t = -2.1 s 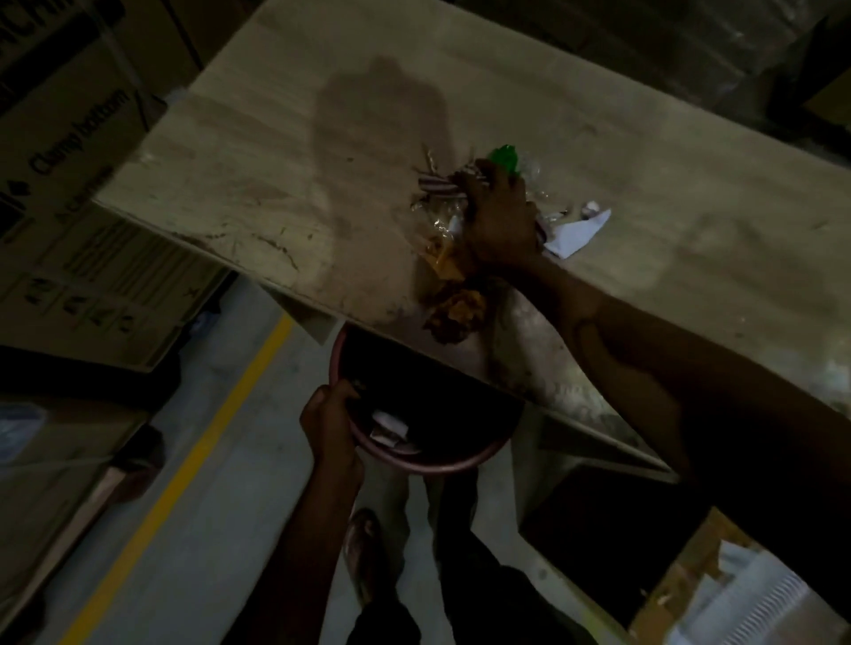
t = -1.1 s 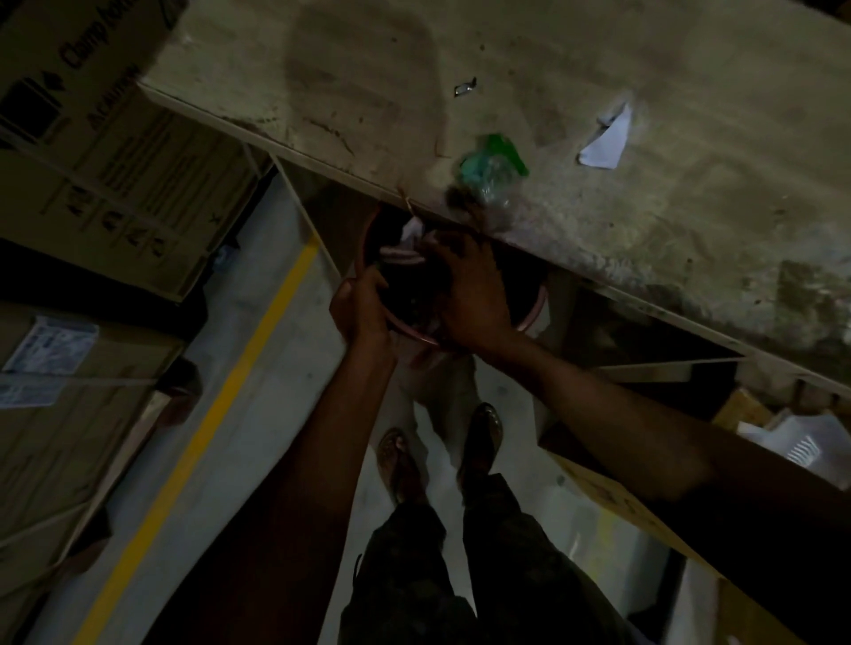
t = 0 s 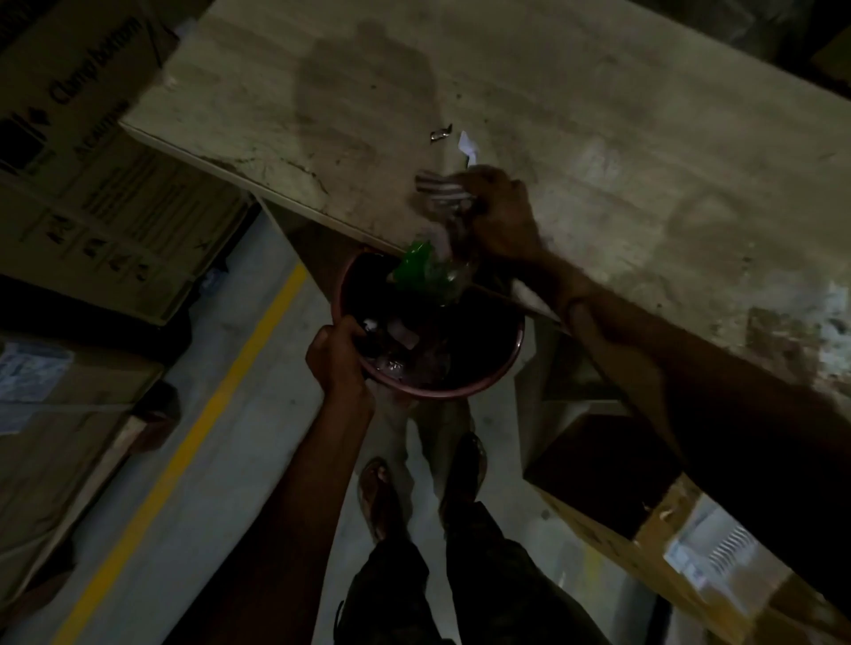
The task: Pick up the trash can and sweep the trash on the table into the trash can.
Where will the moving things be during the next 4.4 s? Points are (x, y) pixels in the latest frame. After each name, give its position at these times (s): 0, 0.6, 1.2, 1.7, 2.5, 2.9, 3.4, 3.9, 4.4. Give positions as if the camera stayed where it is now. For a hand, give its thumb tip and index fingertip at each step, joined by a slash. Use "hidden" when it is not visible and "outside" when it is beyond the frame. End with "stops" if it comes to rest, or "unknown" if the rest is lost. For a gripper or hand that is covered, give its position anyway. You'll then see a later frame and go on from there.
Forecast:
reddish plastic trash can: (429, 332) (410, 320) (409, 320) (446, 355) (603, 413) (595, 396) (536, 381) (468, 403) (384, 402)
striped rag: (449, 193) (511, 93) (394, 215) (458, 253) (755, 303) (804, 255) (541, 292) (468, 306) (356, 283)
green and clear plastic wrapper: (424, 270) hidden hidden hidden (613, 384) (602, 369) hidden hidden hidden
white paper scrap: (468, 148) (443, 236) hidden hidden (611, 422) (603, 395) hidden hidden hidden
orange paper scrap: hidden hidden hidden hidden (650, 400) (638, 379) hidden hidden hidden
left hand: (363, 332)/(349, 342) (346, 326)/(332, 331) (349, 336)/(333, 347) (389, 363)/(387, 373) (544, 390)/(548, 386) (531, 368)/(540, 359) (483, 379)/(486, 375) (392, 371)/(373, 375) (332, 357)/(322, 340)
right hand: (455, 208)/(449, 186) (508, 132)/(532, 102) (422, 236)/(402, 202) (474, 306)/(461, 265) (745, 325)/(745, 301) (788, 264)/(809, 255) (571, 347)/(554, 290) (472, 341)/(467, 323) (342, 321)/(332, 320)

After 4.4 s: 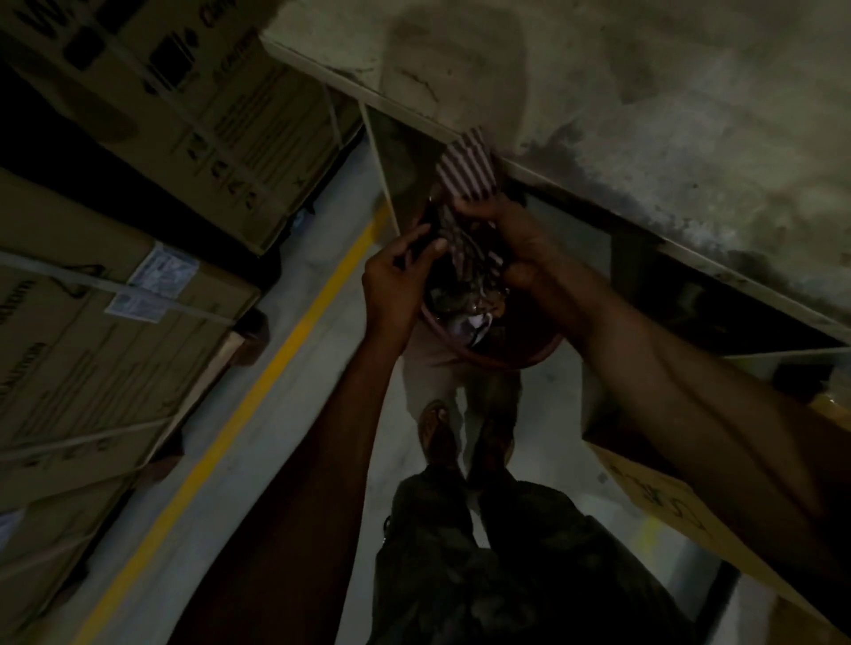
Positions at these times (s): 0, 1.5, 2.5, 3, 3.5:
reddish plastic trash can: (481, 295) (370, 116) (390, 127) (281, 129) (299, 200)
striped rag: (468, 176) (440, 80) outside (331, 102) (364, 166)
left hand: (439, 246)/(429, 233) (350, 166)/(353, 150) (333, 176)/(339, 160) (272, 184)/(269, 164) (300, 229)/(286, 212)
right hand: (452, 209)/(438, 215) (481, 102)/(496, 62) outside (345, 114)/(338, 92) (375, 201)/(379, 170)

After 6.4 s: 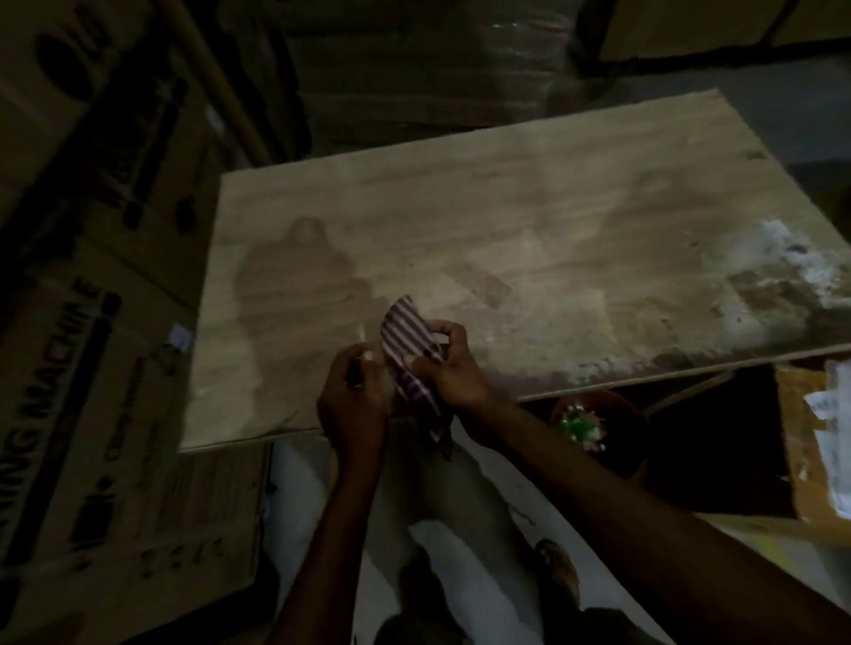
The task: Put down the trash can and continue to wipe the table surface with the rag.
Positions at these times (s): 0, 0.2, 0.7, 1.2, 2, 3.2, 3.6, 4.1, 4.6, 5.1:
striped rag: (415, 356) (300, 357) (268, 306) (235, 327) (299, 168) (377, 170) (384, 208) (291, 314) (387, 285) (378, 343)
left hand: (364, 357)/(367, 346) (215, 376)/(215, 368) (193, 357)/(200, 353) (196, 285)/(203, 286) (214, 191)/(213, 199) (278, 202)/(282, 189) (283, 252)/(285, 234) (277, 252)/(281, 239) (287, 308)/(287, 283) (296, 317)/(299, 291)
right hand: (409, 366)/(423, 333) (308, 374)/(303, 339) (236, 336)/(247, 317) (221, 356)/(219, 319) (281, 183)/(293, 167) (360, 182)/(379, 164) (363, 229)/(383, 208) (295, 338)/(286, 302) (365, 306)/(385, 279) (351, 382)/(356, 346)

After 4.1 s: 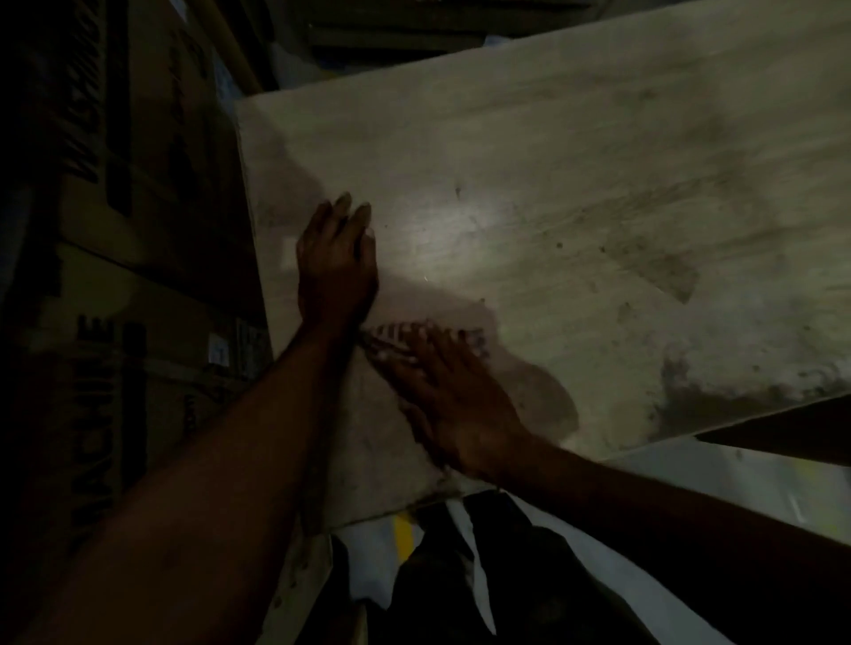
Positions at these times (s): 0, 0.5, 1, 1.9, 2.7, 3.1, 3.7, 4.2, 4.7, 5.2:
striped rag: (419, 339) (554, 288) (549, 371) (565, 108) (608, 10) (702, 37) (603, 147) (680, 177) (619, 282) (720, 307)
left hand: (363, 237)/(360, 213) (399, 324)/(388, 285) (419, 338)/(412, 297) (442, 160)/(437, 157) (465, 107)/(459, 106) (467, 110)/(464, 109) (508, 185)/(499, 187) (506, 181)/(498, 179) (542, 206)/(532, 175) (578, 283)/(566, 248)
right hand: (428, 371)/(411, 323) (524, 320)/(543, 276) (514, 423)/(513, 373) (532, 145)/(552, 110) (586, 31)/(594, 0) (661, 63)/(690, 36) (584, 186)/(585, 137) (603, 236)/(629, 193) (607, 317)/(606, 271) (687, 352)/(710, 309)

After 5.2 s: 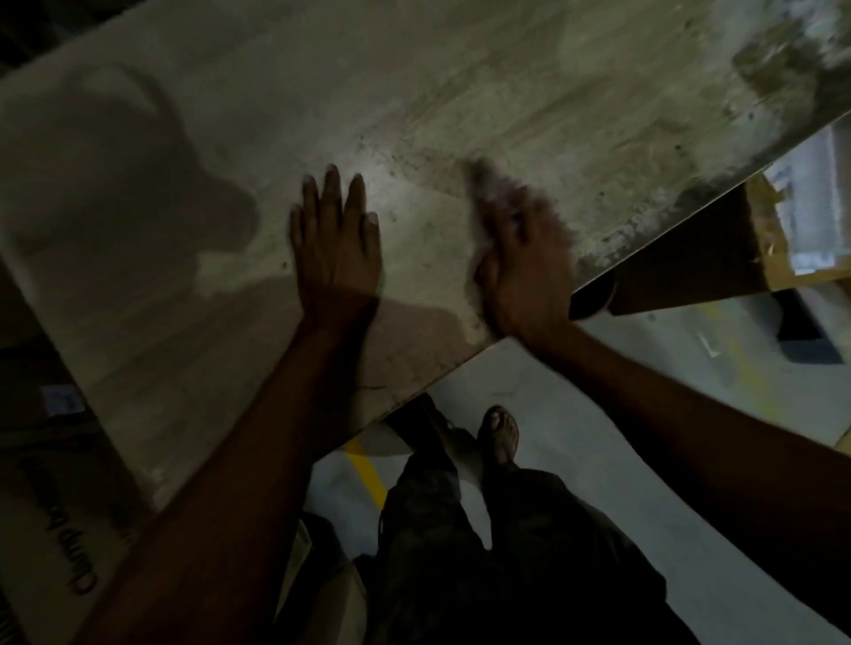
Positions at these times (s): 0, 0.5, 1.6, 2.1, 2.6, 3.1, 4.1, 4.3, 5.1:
striped rag: (508, 199) (550, 185) (402, 9) outside outside outside (539, 112) (632, 77) (672, 113)
left hand: (367, 217)/(350, 183) (406, 239)/(386, 210) (344, 64)/(339, 56) (351, 63)/(337, 43) outside outside (472, 51)/(468, 42) (508, 96)/(498, 86) (631, 134)/(627, 122)
right hand: (491, 253)/(503, 204) (540, 231)/(549, 181) (416, 26)/outside outside outside outside (545, 160)/(525, 115) (613, 130)/(621, 81) (678, 161)/(653, 122)

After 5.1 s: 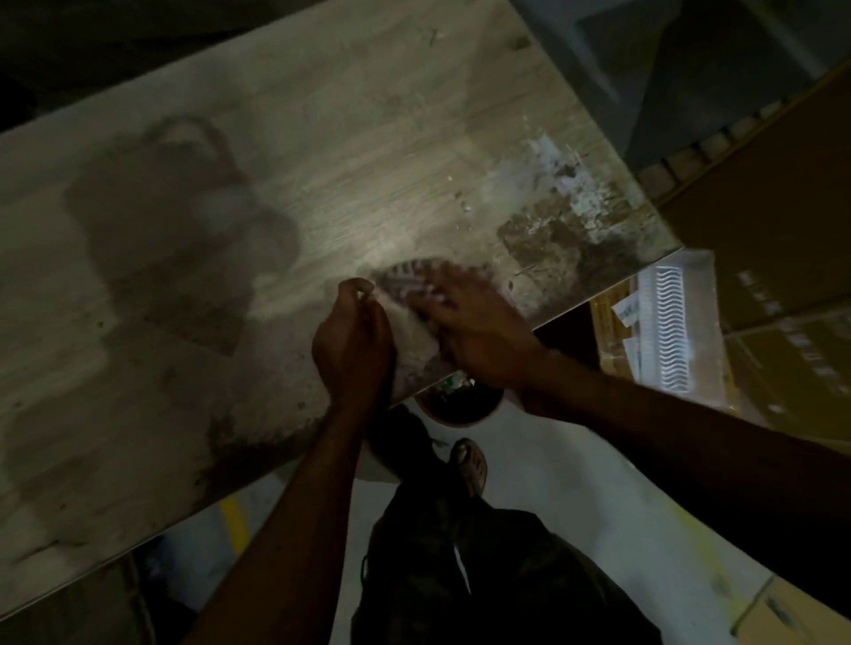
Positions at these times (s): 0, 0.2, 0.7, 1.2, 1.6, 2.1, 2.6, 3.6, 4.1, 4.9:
striped rag: (428, 279) (463, 200) (370, 164) (322, 65) (280, 10) (347, 23) outside (411, 71) (504, 38) (466, 167)
left hand: (369, 303)/(366, 291) (339, 279)/(340, 274) (300, 179)/(299, 170) (263, 112)/(261, 108) (266, 99)/(263, 105) (279, 96)/(277, 100) (373, 76)/(370, 62) (341, 54)/(336, 35) (332, 122)/(336, 122) (416, 180)/(398, 156)
right hand: (439, 323)/(407, 287) (449, 248)/(452, 213) (388, 172)/(377, 132) (320, 99)/(316, 60) (282, 40)/(265, 12) (343, 66)/(339, 35) outside (418, 96)/(403, 54) (449, 94)/(457, 54) (475, 188)/(464, 148)

